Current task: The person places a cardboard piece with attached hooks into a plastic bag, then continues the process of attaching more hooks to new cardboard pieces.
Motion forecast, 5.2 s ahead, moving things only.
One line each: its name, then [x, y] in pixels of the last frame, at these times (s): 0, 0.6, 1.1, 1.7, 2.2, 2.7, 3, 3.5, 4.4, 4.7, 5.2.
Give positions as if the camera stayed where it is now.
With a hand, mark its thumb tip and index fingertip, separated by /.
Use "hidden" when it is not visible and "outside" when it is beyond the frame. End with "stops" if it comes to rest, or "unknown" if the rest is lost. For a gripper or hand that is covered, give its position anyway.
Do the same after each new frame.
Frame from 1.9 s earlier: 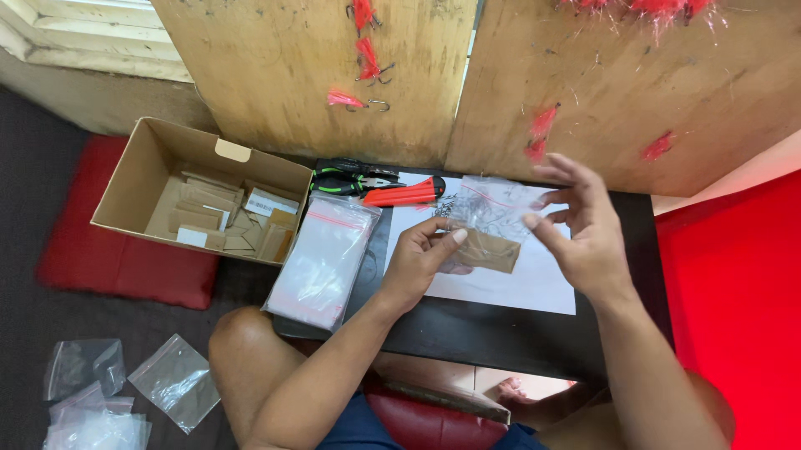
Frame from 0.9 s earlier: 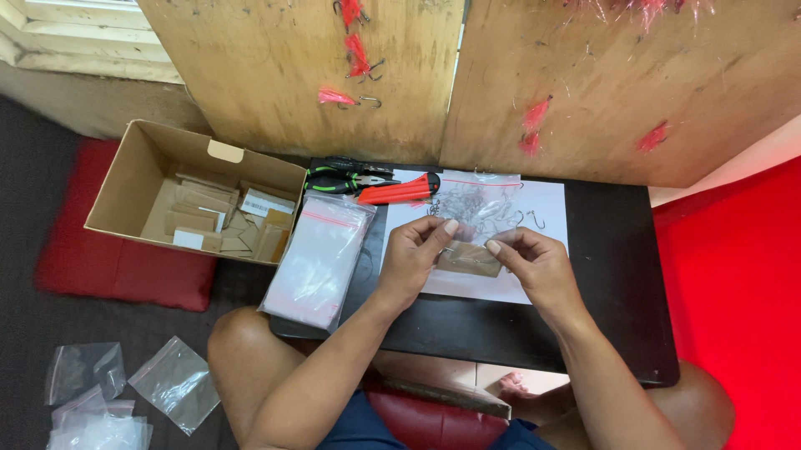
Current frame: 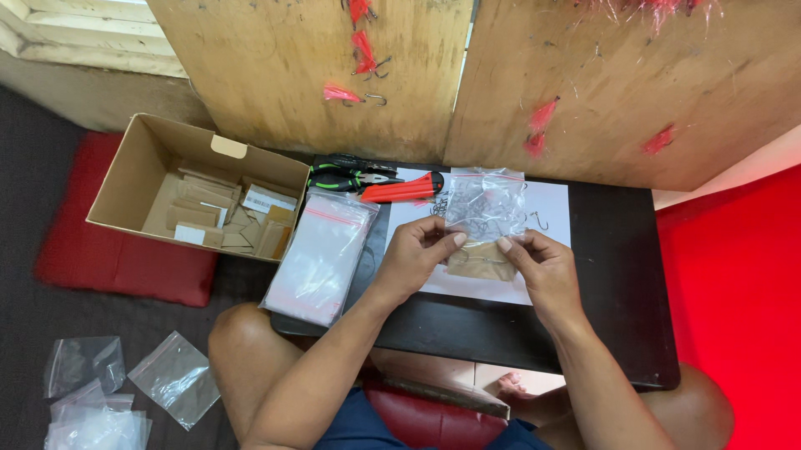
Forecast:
clear zip bag with cardboard hook card: [483, 233] [482, 250] stops
left hand: [464, 237]/[463, 237] [462, 240]/[464, 235] [456, 243]/[460, 230] [464, 246]/[470, 248] [472, 256]/[470, 242] stops
right hand: [503, 239]/[500, 245] [504, 240]/[501, 232] [484, 281]/[489, 239] [499, 250]/[499, 263] [489, 258]/[486, 251] [484, 259]/[482, 254] [485, 259]/[483, 259] [484, 257]/[484, 251] stops

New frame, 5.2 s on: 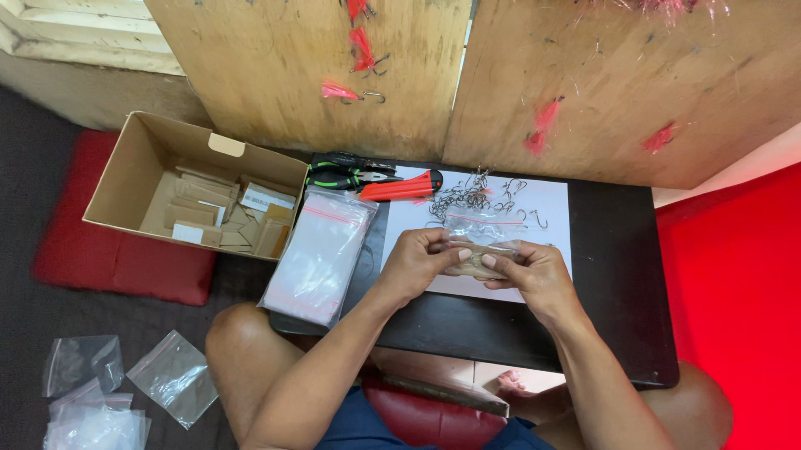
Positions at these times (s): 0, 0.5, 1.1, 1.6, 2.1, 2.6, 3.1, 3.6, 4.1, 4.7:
clear zip bag with cardboard hook card: [482, 247] [480, 248] [478, 250] [481, 258] [478, 260] [475, 260] [474, 258] [475, 249] [480, 251] [480, 265]
right hand: [480, 256]/[480, 248] [483, 257]/[481, 248] [481, 259]/[478, 252] [498, 253]/[492, 239] [495, 259]/[488, 237] [487, 257]/[487, 253] [486, 255]/[487, 259] [492, 256]/[498, 234] [496, 259]/[502, 244] [509, 279]/[497, 266]

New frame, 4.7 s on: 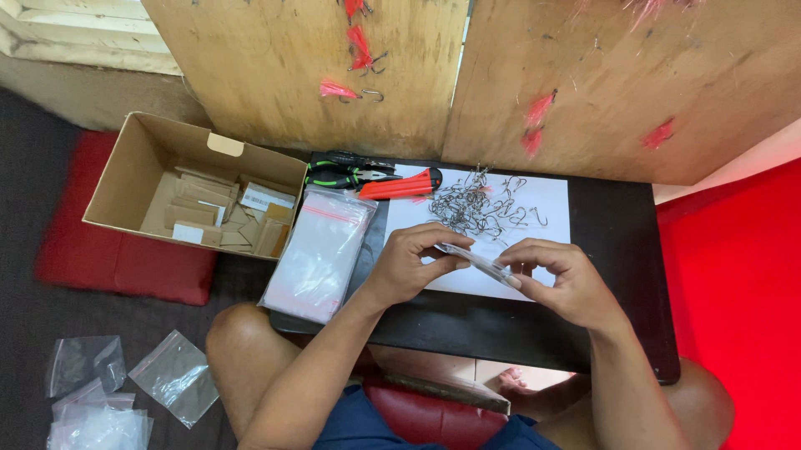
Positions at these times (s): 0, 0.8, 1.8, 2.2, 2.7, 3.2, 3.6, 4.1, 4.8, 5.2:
left hand: [466, 261]/[470, 240] [468, 262]/[469, 235] [470, 266]/[476, 237] [474, 272]/[481, 241] [471, 271]/[478, 238] [482, 280]/[490, 231] [480, 286]/[489, 231] [478, 280]/[488, 230] [476, 278]/[484, 238] [473, 275]/[481, 234]
right hand: [508, 277]/[497, 264] [514, 253]/[514, 253] [505, 260]/[503, 258] [499, 266]/[501, 260] [500, 260]/[501, 260] [487, 272]/[489, 263] [478, 269]/[478, 267] [480, 265]/[479, 259] [481, 268]/[480, 267] [484, 267]/[485, 257]

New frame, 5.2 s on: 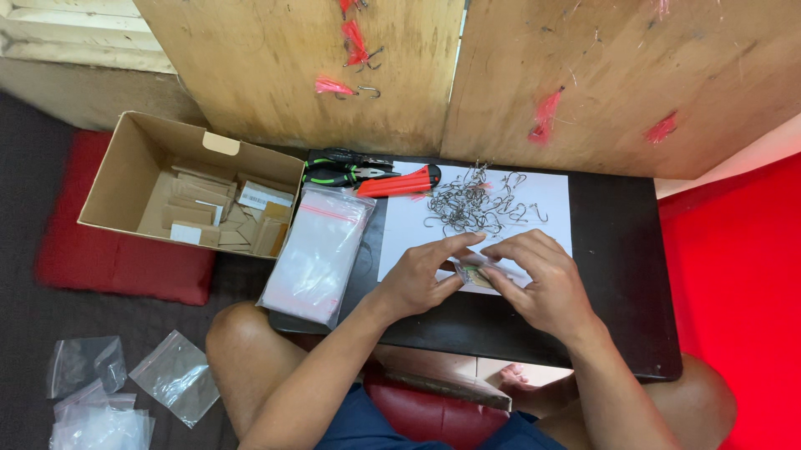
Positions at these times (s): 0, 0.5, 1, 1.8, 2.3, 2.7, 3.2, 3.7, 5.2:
clear zip bag with cardboard hook card: [478, 271] [478, 272] [477, 271] [480, 251] [475, 250] [475, 252] [474, 253] [477, 253] [619, 186]
left hand: [473, 274]/[481, 232] [471, 275]/[478, 255] [470, 271]/[474, 257] [464, 259]/[454, 243] [459, 244]/[461, 242] [462, 251]/[462, 237] [463, 252]/[463, 238] [465, 251]/[465, 238] [494, 246]/[495, 226]
right hand: [484, 266]/[486, 256] [487, 264]/[486, 263] [488, 263]/[490, 263] [492, 258]/[490, 250] [490, 248]/[486, 242] [483, 253]/[482, 236] [486, 249]/[484, 241] [487, 249]/[485, 241] [635, 185]/[644, 181]

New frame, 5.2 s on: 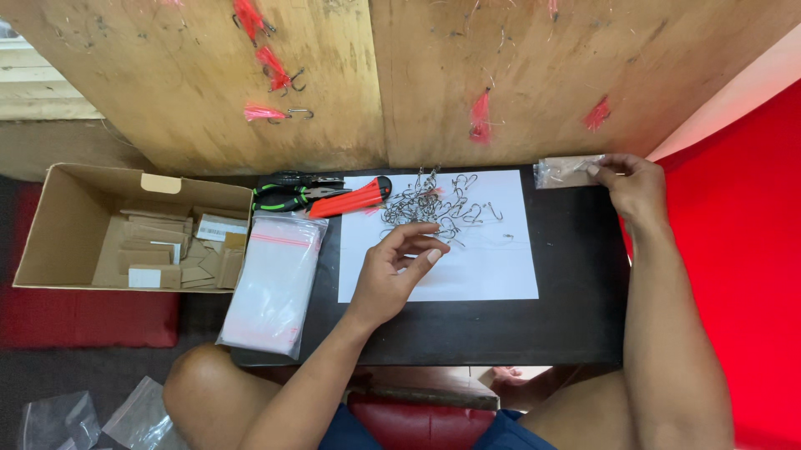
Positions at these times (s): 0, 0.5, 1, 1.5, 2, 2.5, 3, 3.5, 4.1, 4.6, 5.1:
tangled bunch of fishing hooks: [428, 207] [428, 207] [428, 207] [428, 207] [428, 207] [424, 213] [425, 212] [408, 204] [393, 192] stops
left hand: [438, 252]/[438, 231] [413, 244]/[413, 224] [361, 233]/[362, 224] [352, 238]/[349, 221] [416, 237]/[417, 221] [405, 232]/[408, 226] [392, 220]/[394, 217] [373, 214]/[374, 211] [347, 207]/[348, 204] stops
right hand: [588, 168]/[596, 162] [588, 170]/[600, 159] [588, 167]/[595, 151] [475, 213]/[467, 198] [457, 229]/[449, 224] [454, 241]/[443, 221] [499, 213]/[492, 191] [480, 254]/[478, 231] [511, 220]/[511, 215] [522, 214]/[518, 209] [494, 232]/[488, 225]

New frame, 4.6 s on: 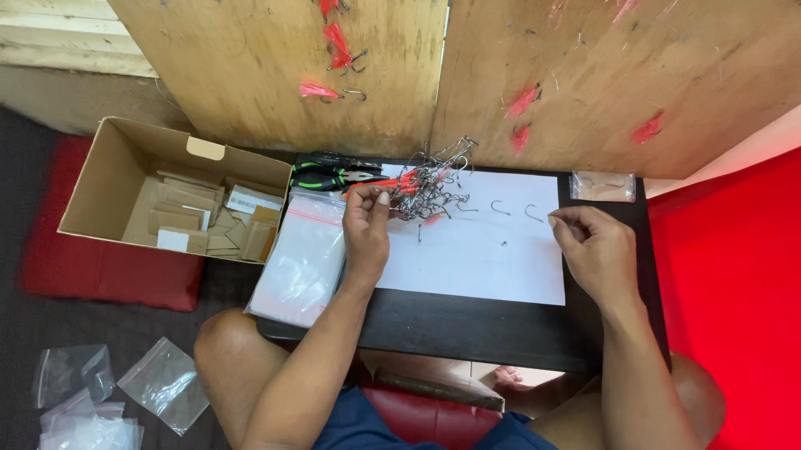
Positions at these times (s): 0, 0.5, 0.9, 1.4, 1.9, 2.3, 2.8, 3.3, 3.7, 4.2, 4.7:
left hand: [382, 196]/[382, 195] [383, 198]/[383, 196] [386, 198]/[386, 195] [389, 198]/[388, 195] [390, 197]/[388, 195] [394, 200]/[394, 197] [381, 193]/[380, 191] [393, 201]/[391, 198] stops
right hand: [558, 223]/[556, 218] [529, 237]/[523, 230] [536, 221]/[534, 214] [480, 222]/[479, 207] [472, 223]/[464, 224] [476, 213]/[472, 214] [483, 242]/[483, 240] [494, 250]/[497, 241] [464, 240]/[464, 235] stops

